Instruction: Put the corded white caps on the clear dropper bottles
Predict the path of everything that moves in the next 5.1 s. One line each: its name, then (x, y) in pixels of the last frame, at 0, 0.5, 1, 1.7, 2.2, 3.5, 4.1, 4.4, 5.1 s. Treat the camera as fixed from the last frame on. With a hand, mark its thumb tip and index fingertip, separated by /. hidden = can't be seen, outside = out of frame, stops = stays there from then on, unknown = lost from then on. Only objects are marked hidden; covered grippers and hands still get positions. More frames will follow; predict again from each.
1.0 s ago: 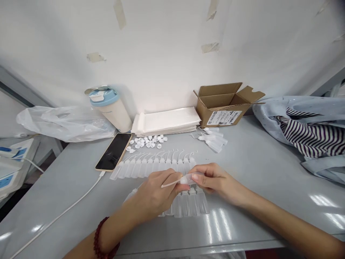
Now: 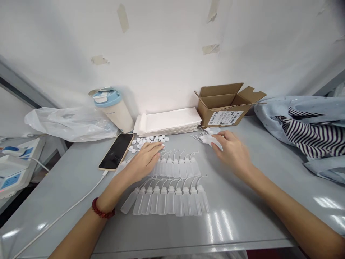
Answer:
clear dropper bottle: (213, 142) (201, 159) (205, 154) (206, 150) (198, 151) stops
clear dropper bottle: (195, 167) (195, 167) (195, 167) (195, 167) (197, 165) (204, 148) (199, 163) (191, 169) (192, 174)
small white cap: hidden hidden hidden (158, 151) (158, 152) (174, 159) (173, 159) (180, 167) (182, 173)
left hand: (159, 153)/(165, 147) (160, 153)/(166, 151) (155, 152)/(163, 152) (159, 151)/(163, 150) (158, 151)/(162, 150) (174, 160)/(177, 156) (174, 161)/(174, 156) (181, 169)/(183, 165) (184, 168)/(180, 177)
right hand: (215, 142)/(212, 138) (204, 166)/(206, 172) (207, 156)/(205, 154) (206, 154)/(204, 153) (194, 174)/(195, 158) (201, 152)/(197, 142) (198, 166)/(189, 160) (200, 171)/(185, 170) (196, 177)/(184, 170)

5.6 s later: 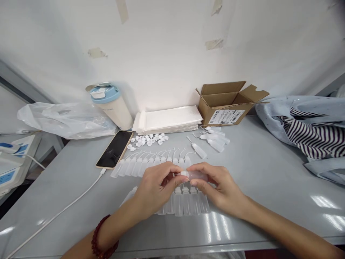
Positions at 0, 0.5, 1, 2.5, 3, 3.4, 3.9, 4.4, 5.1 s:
clear dropper bottle: (197, 176) (198, 172) (199, 178) (193, 175) (195, 177) (208, 142) (208, 151) stops
clear dropper bottle: (204, 203) (204, 203) (204, 203) (204, 203) (204, 203) (204, 203) (204, 203) (203, 200) (206, 194)
small white cap: (184, 175) (185, 172) (187, 177) (183, 176) (187, 178) (200, 139) (202, 148) stops
small white cap: hidden hidden hidden hidden hidden hidden (159, 144) (159, 146) (166, 155)
left hand: (186, 176)/(184, 178) (184, 169)/(184, 180) (186, 180)/(186, 183) (182, 170)/(180, 190) (186, 186)/(184, 185) (156, 147)/(161, 146) (158, 145)/(164, 145) (159, 146)/(161, 143) (166, 157)/(169, 153)
right hand: (192, 179)/(187, 175) (192, 177)/(189, 170) (192, 179)/(190, 180) (195, 178)/(186, 173) (193, 170)/(197, 184) (208, 144)/(203, 141) (212, 146)/(213, 148) (209, 196)/(226, 205) (205, 194)/(222, 197)

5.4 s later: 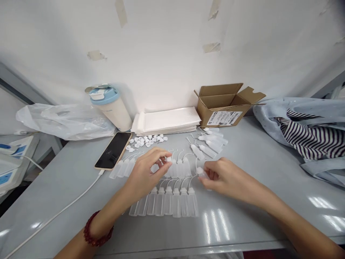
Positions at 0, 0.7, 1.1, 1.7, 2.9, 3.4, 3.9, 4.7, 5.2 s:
clear dropper bottle: (204, 178) (193, 181) (192, 177) (194, 181) (193, 180) (194, 183) (195, 186) (196, 185) (196, 182)
small white cap: (169, 159) (179, 171) (183, 175) (187, 179) (184, 178) (185, 181) (187, 186) (188, 185) (188, 181)
left hand: (169, 162)/(173, 158) (179, 174)/(184, 170) (184, 177)/(182, 176) (184, 180)/(188, 184) (186, 180)/(189, 181) (189, 182)/(186, 186) (186, 191)/(184, 191) (191, 193)/(186, 188) (187, 181)/(190, 185)
right hand: (202, 178)/(214, 184) (192, 175)/(196, 191) (190, 173)/(185, 181) (189, 171)/(195, 189) (187, 174)/(189, 188) (187, 175)/(196, 190) (185, 177)/(203, 191) (187, 176)/(204, 188) (188, 176)/(197, 191)

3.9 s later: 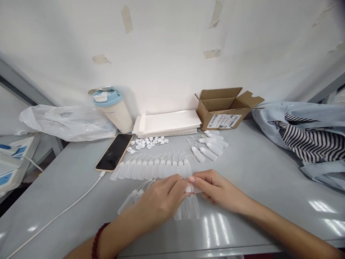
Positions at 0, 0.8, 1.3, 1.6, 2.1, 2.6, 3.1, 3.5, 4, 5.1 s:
clear dropper bottle: (197, 189) (197, 187) (198, 184) (198, 185) (196, 183) (195, 181) (195, 173) (196, 175) (195, 182) (212, 151)
small white cap: (189, 188) (190, 187) (189, 184) (190, 183) (185, 182) (186, 181) (185, 173) (186, 175) (186, 183) (204, 146)
left hand: (188, 193)/(185, 193) (193, 195)/(187, 190) (189, 183)/(192, 187) (189, 186)/(191, 186) (186, 178)/(183, 200) (188, 182)/(186, 194) (185, 180)/(181, 200) (170, 164)/(180, 178) (183, 180)/(179, 198) (150, 147)/(154, 147)
right hand: (187, 179)/(204, 194) (189, 178)/(206, 191) (190, 178)/(198, 193) (189, 175)/(205, 189) (195, 189)/(188, 180) (191, 175)/(201, 191) (195, 175)/(191, 176) (196, 176)/(192, 181) (196, 179)/(189, 185) (205, 158)/(210, 164)

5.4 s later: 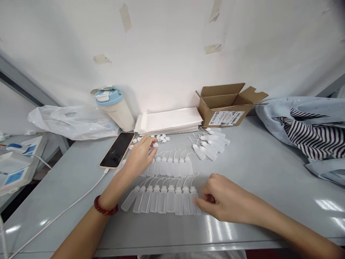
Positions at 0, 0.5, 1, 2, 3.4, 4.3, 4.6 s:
clear dropper bottle: (196, 201) (198, 200) (204, 183) (196, 180) (196, 179) (199, 178) (199, 173)
small white cap: (155, 145) (162, 150) (174, 164) (186, 180) (186, 175) (186, 176) (185, 173)
left hand: (155, 147)/(158, 144) (162, 153)/(164, 147) (177, 165)/(177, 162) (189, 180)/(189, 183) (188, 180)/(193, 172) (188, 176)/(187, 182) (185, 175)/(187, 176)
right hand: (198, 199)/(222, 203) (197, 193)/(217, 196) (199, 178)/(218, 188) (192, 172)/(198, 189) (192, 173)/(197, 184) (192, 176)/(193, 174) (195, 174)/(191, 176)

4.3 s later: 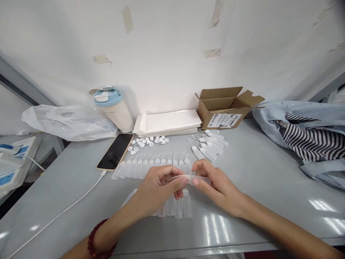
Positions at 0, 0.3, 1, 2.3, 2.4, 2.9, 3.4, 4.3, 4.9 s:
clear dropper bottle: (199, 180) (199, 175) (197, 176) (196, 176) (196, 169) (211, 148) (211, 151) stops
clear dropper bottle: (187, 204) (187, 204) (187, 204) (187, 204) (187, 204) (187, 204) (187, 204) (193, 203) (196, 205)
small white cap: (187, 178) (186, 175) (185, 176) (186, 177) (187, 169) (204, 145) stops
small white cap: hidden hidden (133, 153) (133, 153) (133, 153) (132, 152) (137, 149) (169, 168) (186, 184)
left hand: (188, 178)/(187, 184) (185, 177)/(187, 178) (185, 176)/(186, 188) (184, 181)/(185, 180) (173, 168)/(175, 165) (131, 151)/(133, 154) (140, 151)/(139, 148) (171, 169)/(169, 165) (187, 184)/(188, 179)
right hand: (191, 178)/(193, 176) (195, 176)/(191, 178) (194, 179)/(187, 175) (193, 170)/(205, 183) (195, 164)/(202, 177) (211, 148)/(211, 146) (195, 185)/(207, 198) (197, 209)/(208, 210) (200, 211)/(202, 209)

